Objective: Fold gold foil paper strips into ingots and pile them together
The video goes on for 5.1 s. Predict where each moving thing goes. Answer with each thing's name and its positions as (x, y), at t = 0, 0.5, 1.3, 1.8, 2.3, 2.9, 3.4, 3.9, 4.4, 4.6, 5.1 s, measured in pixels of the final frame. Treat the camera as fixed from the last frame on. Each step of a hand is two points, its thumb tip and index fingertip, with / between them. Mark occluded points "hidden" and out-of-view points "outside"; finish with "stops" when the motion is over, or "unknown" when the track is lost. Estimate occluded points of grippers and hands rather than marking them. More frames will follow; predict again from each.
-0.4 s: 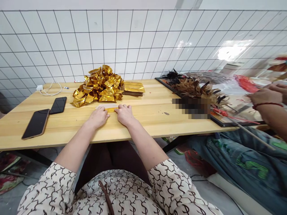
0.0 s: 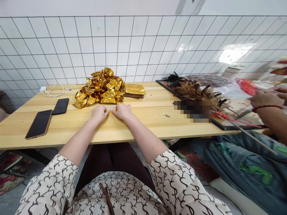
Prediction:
gold foil paper sheet: (111, 109) (111, 110) (111, 110) (109, 111) (109, 111) (107, 111) (104, 111) stops
left hand: (108, 111)/(106, 114) (108, 112)/(106, 113) (108, 113)/(105, 114) (106, 114)/(104, 113) (100, 115)/(99, 114) (98, 116)/(97, 115) (99, 116)/(100, 114) (96, 115)/(98, 113) (97, 110)/(98, 112) stops
right hand: (111, 110)/(115, 111) (109, 111)/(115, 111) (110, 113)/(115, 111) (111, 113)/(115, 112) (117, 112)/(120, 111) (118, 111)/(113, 109) (111, 114)/(105, 113) (111, 114)/(105, 113) (109, 113)/(103, 114) (106, 115)/(100, 115) (106, 116)/(100, 114)

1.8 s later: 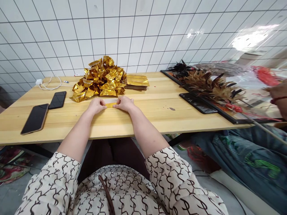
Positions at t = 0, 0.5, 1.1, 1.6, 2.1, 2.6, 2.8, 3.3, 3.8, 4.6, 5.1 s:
gold foil paper sheet: (110, 104) (109, 104) (108, 104) (104, 104) stops
left hand: (106, 108)/(104, 107) (100, 109)/(98, 108) (98, 109)/(97, 109) (99, 110)/(100, 107) (96, 109)/(98, 107) (97, 104)/(98, 105) (97, 104)/(98, 105) (98, 104)/(100, 104) (100, 104)/(100, 104) (100, 104)/(96, 102) (102, 105)/(96, 103)
right hand: (112, 106)/(116, 105) (118, 105)/(121, 105) (120, 104)/(114, 102) (111, 108)/(106, 107) (111, 107)/(105, 107) (109, 107)/(103, 107) (107, 109)/(101, 108) (106, 110)/(100, 107) (104, 112)/(99, 108) stops

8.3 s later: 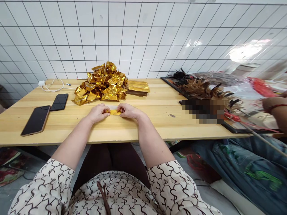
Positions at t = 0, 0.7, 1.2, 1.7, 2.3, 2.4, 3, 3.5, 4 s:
gold foil paper sheet: (114, 111) (113, 111) (112, 111) (111, 110) (112, 110) (113, 110) (111, 111) (109, 109) (108, 109)
left hand: (109, 114)/(110, 113) (108, 114)/(109, 114) (109, 116)/(114, 112) (111, 119)/(114, 115) (111, 119)/(114, 114) (110, 118)/(114, 114) (111, 119)/(114, 115) (100, 109)/(103, 106) (101, 108)/(101, 104)
right hand: (121, 116)/(116, 112) (116, 109)/(116, 112) (113, 109)/(116, 110) (111, 109)/(116, 109) (114, 108)/(117, 109) stops

